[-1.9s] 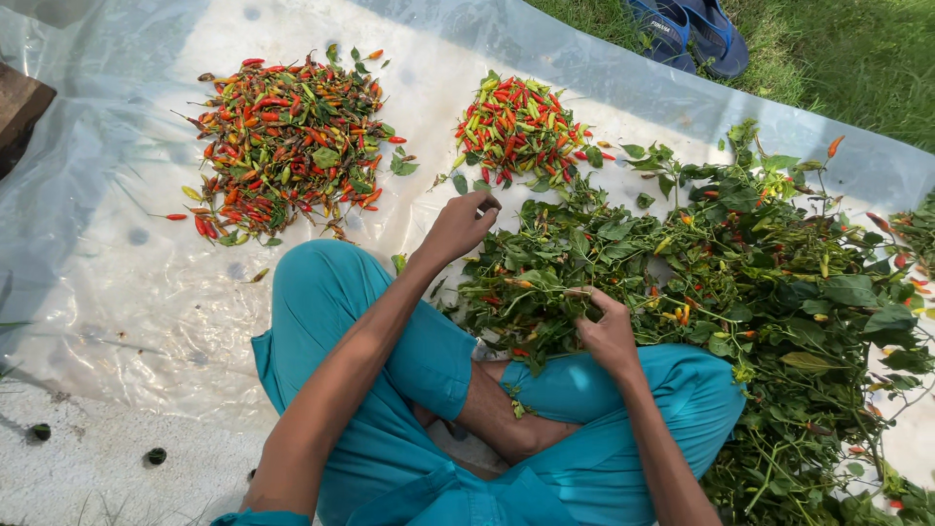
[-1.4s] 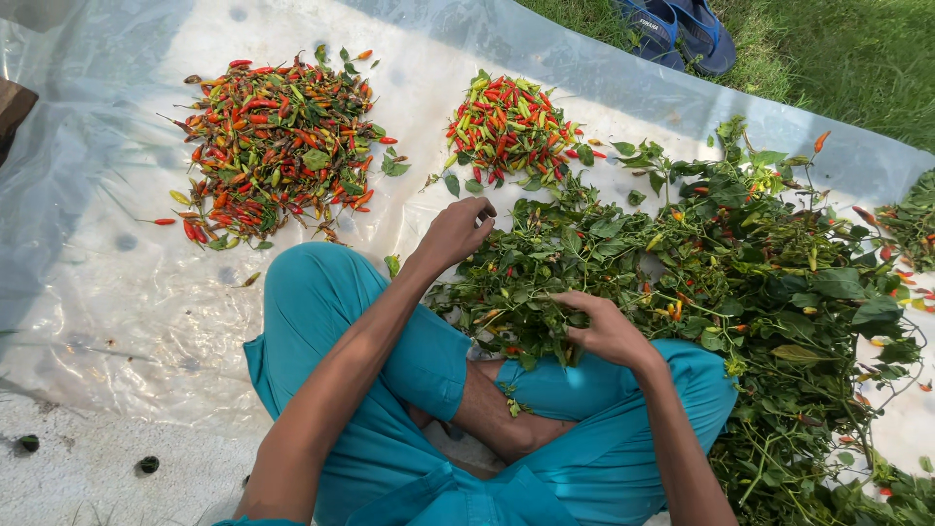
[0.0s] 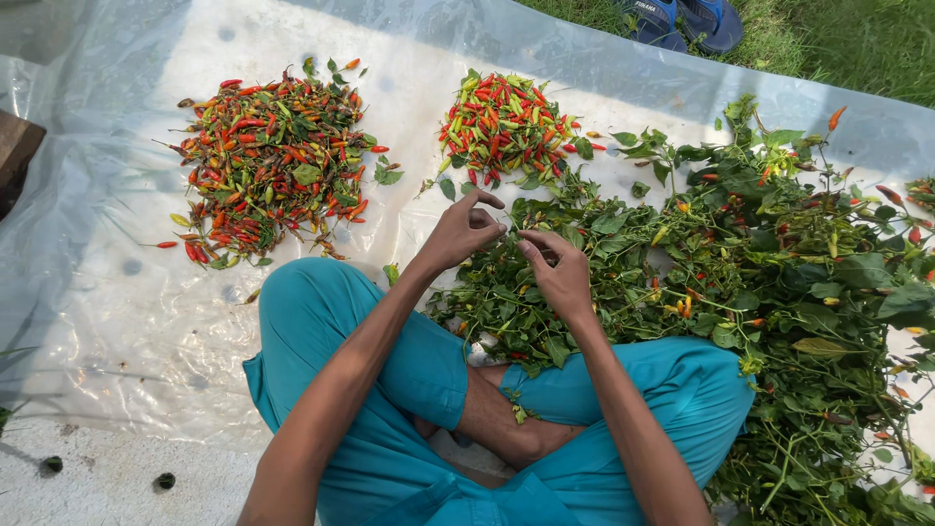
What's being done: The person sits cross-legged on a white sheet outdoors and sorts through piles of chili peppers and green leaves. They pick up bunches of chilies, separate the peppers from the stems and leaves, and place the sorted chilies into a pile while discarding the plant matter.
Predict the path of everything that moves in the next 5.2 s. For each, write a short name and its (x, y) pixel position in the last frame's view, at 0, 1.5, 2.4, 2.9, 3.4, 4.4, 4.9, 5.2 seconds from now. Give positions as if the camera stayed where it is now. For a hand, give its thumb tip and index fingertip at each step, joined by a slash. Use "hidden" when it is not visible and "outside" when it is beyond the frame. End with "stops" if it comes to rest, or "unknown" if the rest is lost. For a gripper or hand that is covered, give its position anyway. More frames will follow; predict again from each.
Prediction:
leafy chili sprig: hidden hidden hidden (523, 250) (527, 250) (539, 251) (541, 266) (545, 264)
orange chili pepper: hidden hidden hidden (478, 228) (496, 233) hidden hidden hidden
left hand: (502, 232)/(504, 209) (496, 255)/(499, 258) (456, 212)/(458, 203) (472, 227)/(479, 222) (490, 233)/(516, 247) (512, 233)/(514, 243) (517, 253)/(530, 264) (532, 252)/(530, 271)
right hand: (523, 243)/(517, 234) (550, 239)/(546, 243) (548, 284)/(543, 269) (538, 259)/(527, 257) (555, 242)/(540, 258) (571, 228)/(556, 245) (594, 221)/(577, 237) (580, 222)/(566, 240)

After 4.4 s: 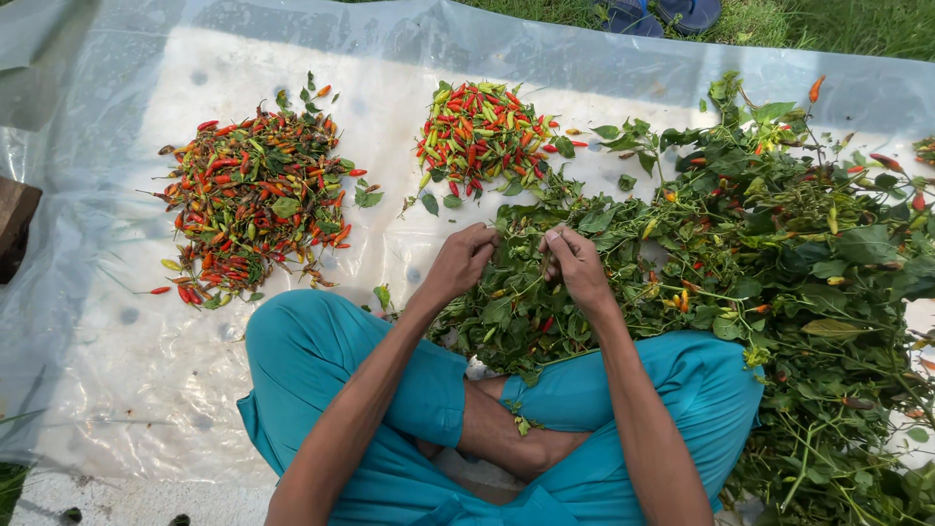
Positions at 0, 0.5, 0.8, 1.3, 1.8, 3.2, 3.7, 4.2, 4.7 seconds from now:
leafy chili sprig: (523, 260) (527, 275) (529, 273) (526, 285) (528, 275) (531, 255) (535, 259) (546, 247) (543, 244)
left hand: (494, 244)/(497, 254) (502, 263)/(517, 273) (514, 262)/(513, 282) (511, 284)/(522, 291) (501, 268)/(520, 270) (508, 260)/(503, 270) (510, 266)/(504, 289) (497, 256)/(511, 246) (486, 239)/(498, 244)
right hand: (552, 234)/(539, 252) (575, 224)/(560, 242) (561, 227)/(550, 245) (547, 234)/(550, 263) (565, 227)/(554, 249) (579, 223)/(562, 238) (577, 223)/(561, 241) (589, 220)/(572, 237) (589, 222)/(570, 237)

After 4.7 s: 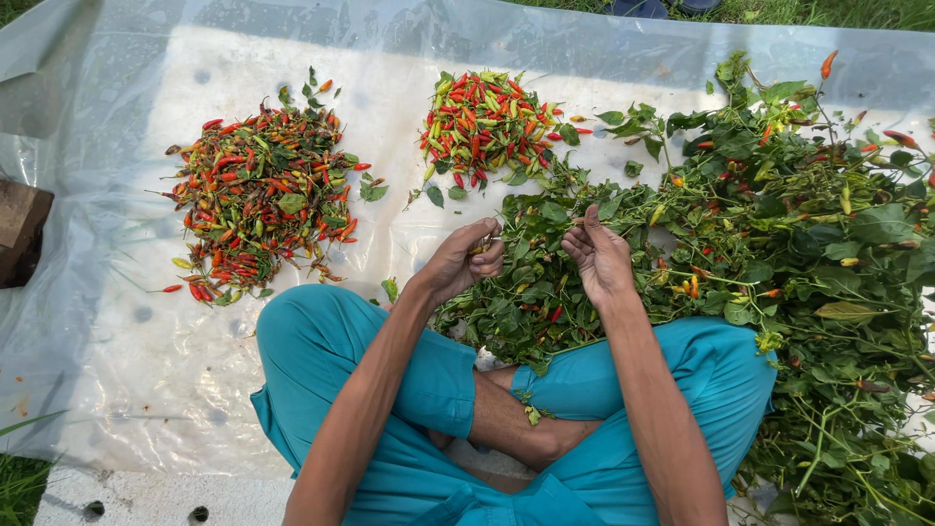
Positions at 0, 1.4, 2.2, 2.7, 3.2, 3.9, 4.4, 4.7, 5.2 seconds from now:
leafy chili sprig: (549, 231) (516, 249) (521, 248) (538, 235) (529, 240) (555, 239) (513, 265) (517, 255) (625, 204)
left hand: (492, 227)/(503, 231) (513, 277)/(521, 280) (529, 274)/(518, 288) (512, 257)/(500, 268) (520, 255)/(501, 272) (432, 199)/(440, 198) (300, 136)/(282, 124) (457, 218)/(469, 205) (503, 275)/(501, 244)
right hand: (595, 207)/(576, 223) (546, 225)/(542, 235) (563, 219)/(553, 238) (583, 211)/(567, 226) (566, 217)/(551, 233) (592, 215)/(578, 230) (541, 233)/(530, 249) (537, 237)/(531, 261) (602, 189)/(593, 168)

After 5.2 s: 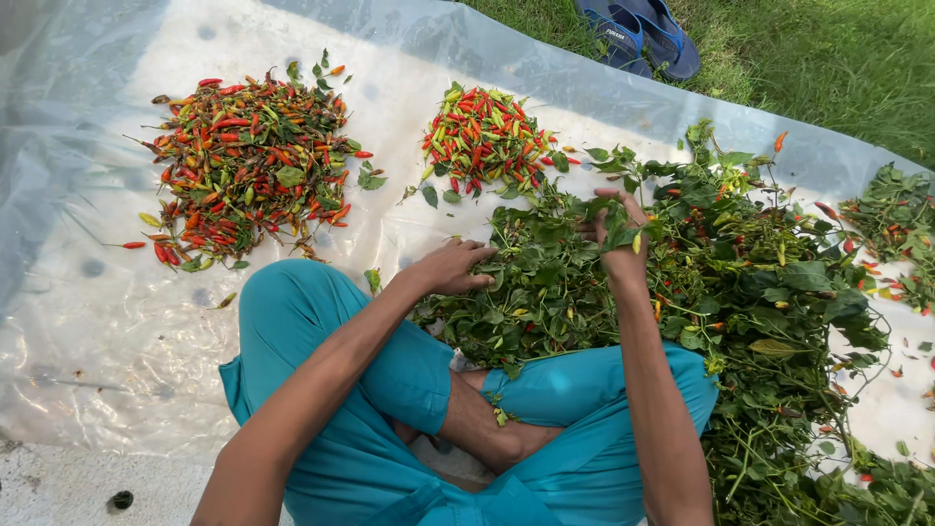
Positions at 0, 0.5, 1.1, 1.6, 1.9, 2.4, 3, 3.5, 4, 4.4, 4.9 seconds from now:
leafy chili sprig: (619, 226) (618, 164) stops
long-stemmed chili sprig: hidden hidden (495, 282) (491, 283) (493, 287) (506, 279) (508, 280) (506, 283) (514, 275) (522, 272) (524, 270)
red chili pepper: hidden hidden hidden hidden hidden (496, 261) (509, 232) (497, 247) (487, 262) (491, 269) (496, 278)
left hand: (495, 278)/(494, 249) (460, 281)/(483, 252) (478, 266)/(479, 267) (482, 255)/(484, 267) (496, 262)/(486, 268) (483, 230)/(502, 233) (494, 212)/(507, 227) (503, 248)/(512, 257) (487, 247)/(507, 252) (515, 266)/(518, 276) (512, 262)/(515, 279)
right hand: (601, 210)/(596, 189) (623, 218)/(624, 196) (500, 260)/(498, 255) (496, 272)/(494, 263) (500, 265)/(501, 269) (523, 243)/(520, 250) (540, 224)/(542, 229) (511, 239)/(513, 245) (538, 223)/(539, 231) (542, 221)/(544, 230) (540, 214)/(541, 223)

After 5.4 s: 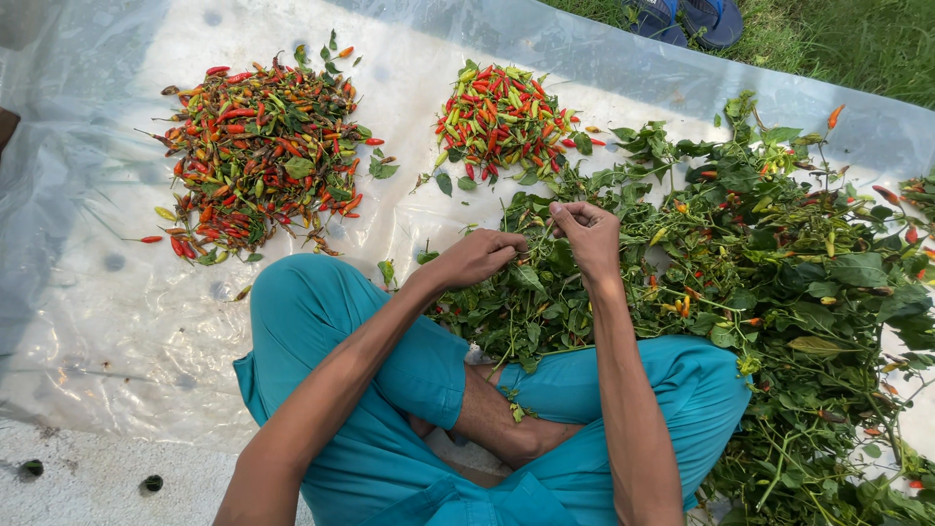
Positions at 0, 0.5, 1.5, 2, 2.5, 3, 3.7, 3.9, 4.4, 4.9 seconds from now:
long-stemmed chili sprig: (535, 263) (536, 264) (526, 263) (543, 265) (543, 264) (535, 266) (529, 267) (532, 264) (552, 252) (554, 260)
left hand: (512, 245)/(530, 263) (507, 220)/(517, 226) (523, 250)/(515, 264) (515, 247)/(523, 252) (509, 242)/(526, 250) (534, 260)/(521, 278) (521, 270)/(525, 278) (519, 263)/(527, 274) (485, 234)/(491, 232) (328, 96)/(335, 91)
right hand: (551, 201)/(553, 211) (556, 203)/(552, 209) (541, 208)/(538, 213) (559, 203)/(555, 210) (563, 216)/(558, 222) (555, 217)/(550, 222) (548, 214)/(543, 222) (551, 216)/(546, 223) (588, 222)/(583, 227) (579, 231)/(579, 229)

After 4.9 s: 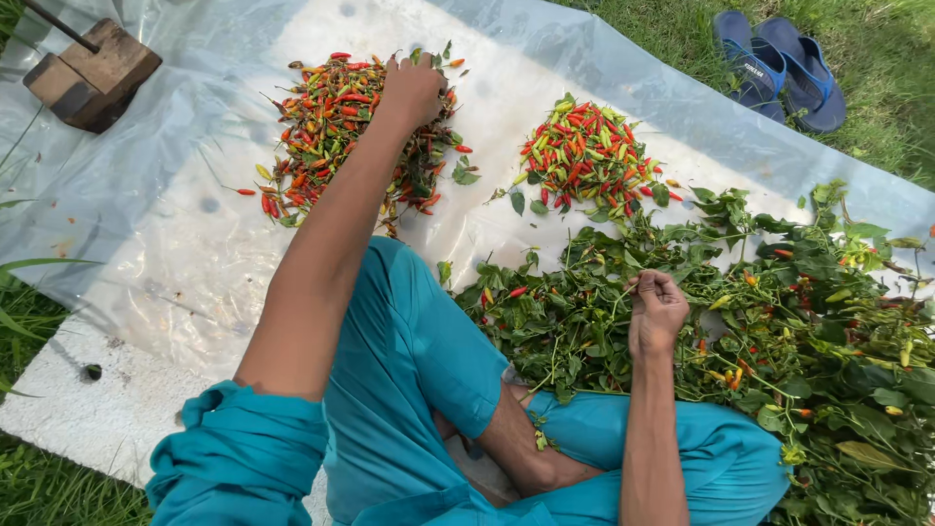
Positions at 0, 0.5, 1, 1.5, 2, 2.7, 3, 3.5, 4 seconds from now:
long-stemmed chili sprig: (608, 297) (596, 292) (700, 236) stops
small leafy chili sprig: hidden hidden hidden (532, 301) (559, 282) (568, 289) (565, 287) (576, 278) (663, 261)
left hand: (433, 98)/(440, 95) (494, 201)/(503, 200) (501, 267)/(498, 263) (507, 292)/(503, 284) (543, 277)/(543, 265) (552, 284)/(561, 284) (548, 291)/(551, 293) (544, 267)/(555, 274) (543, 246)/(546, 248)
right hand: (643, 274)/(643, 272) (639, 264)/(640, 262) (644, 275)/(648, 263) (534, 327)/(537, 323) (553, 305)/(570, 279) (571, 286)/(576, 283) (570, 286)/(572, 289) (591, 285)/(587, 289) (683, 280)/(688, 274)

